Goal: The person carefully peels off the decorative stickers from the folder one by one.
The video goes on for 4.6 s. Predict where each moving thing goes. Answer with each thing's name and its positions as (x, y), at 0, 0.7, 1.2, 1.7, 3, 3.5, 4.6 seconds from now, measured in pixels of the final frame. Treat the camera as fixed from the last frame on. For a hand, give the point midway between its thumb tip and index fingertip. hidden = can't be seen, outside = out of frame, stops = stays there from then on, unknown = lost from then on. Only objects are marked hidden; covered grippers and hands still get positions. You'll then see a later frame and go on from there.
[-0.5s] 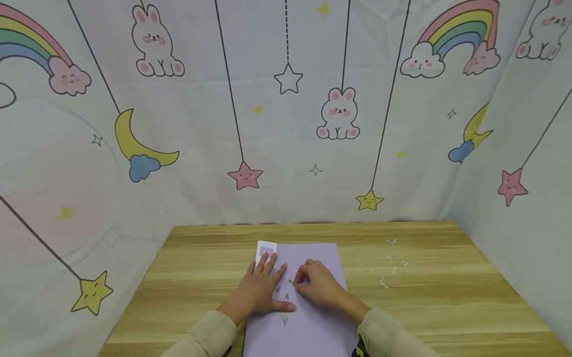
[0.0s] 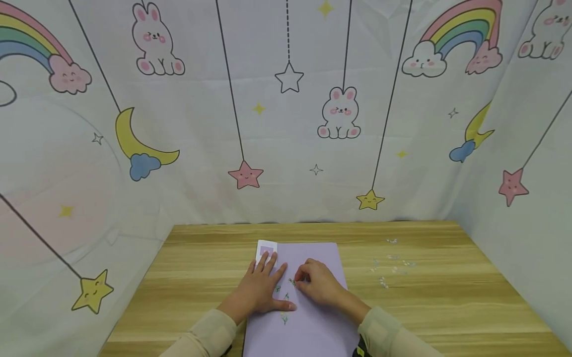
purple flower sticker: (292, 282) (292, 281) (293, 282) (294, 283) (326, 274) (342, 271) (362, 272)
right hand: (292, 281) (291, 281) (292, 281) (292, 282) (325, 272) (339, 268) (359, 269)

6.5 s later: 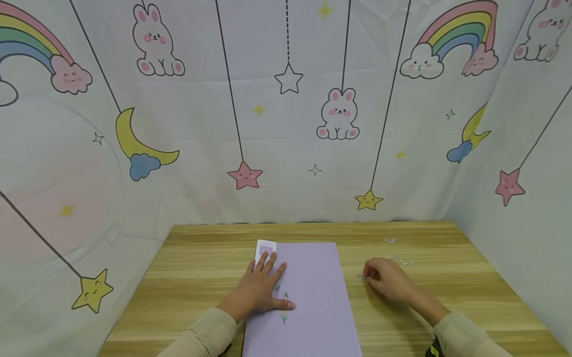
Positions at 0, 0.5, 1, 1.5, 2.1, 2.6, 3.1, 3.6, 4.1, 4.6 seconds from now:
purple flower sticker: (361, 278) (363, 277) (364, 276) (362, 273) (353, 268) stops
right hand: (359, 276) (361, 275) (362, 273) (361, 271) (357, 262) (354, 256) (349, 256) (345, 255) (334, 257) (305, 264)

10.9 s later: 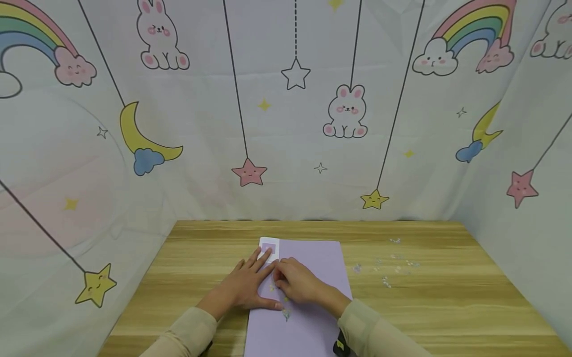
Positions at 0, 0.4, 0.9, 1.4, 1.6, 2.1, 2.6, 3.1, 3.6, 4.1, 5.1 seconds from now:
pale flower sticker with green leaves: (275, 287) (276, 286) (277, 284) (279, 281) (283, 279) (295, 274) (308, 271) (325, 267) (343, 268) (358, 272) (361, 285)
right hand: (272, 279) (273, 279) (275, 276) (279, 275) (282, 273) (294, 267) (307, 266) (323, 262) (341, 263) (354, 268) (359, 281)

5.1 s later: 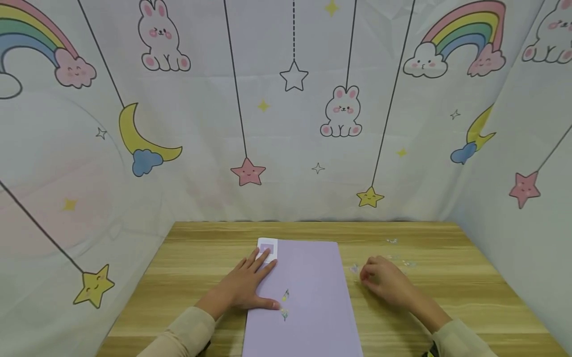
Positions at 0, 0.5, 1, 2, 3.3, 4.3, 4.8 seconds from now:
right hand: (356, 279) (356, 282) (355, 282) (354, 269) (333, 260) (296, 267) (284, 282)

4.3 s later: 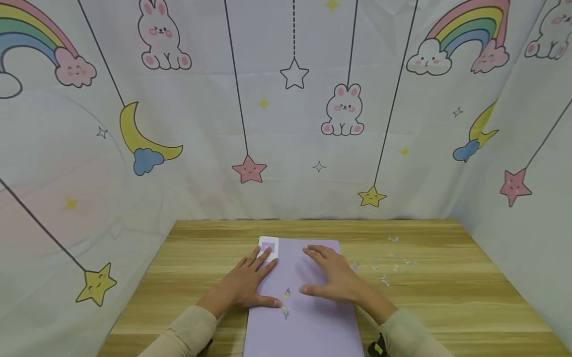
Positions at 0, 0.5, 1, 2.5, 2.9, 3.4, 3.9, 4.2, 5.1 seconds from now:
yellow flower sticker: (287, 294) (287, 294) (287, 293) (286, 295) (286, 296) (286, 295) (287, 291) (291, 288) (324, 269)
right hand: (297, 266) (285, 281) (285, 290) (285, 289) (285, 288) (285, 289) (287, 287) (291, 284) (323, 264)

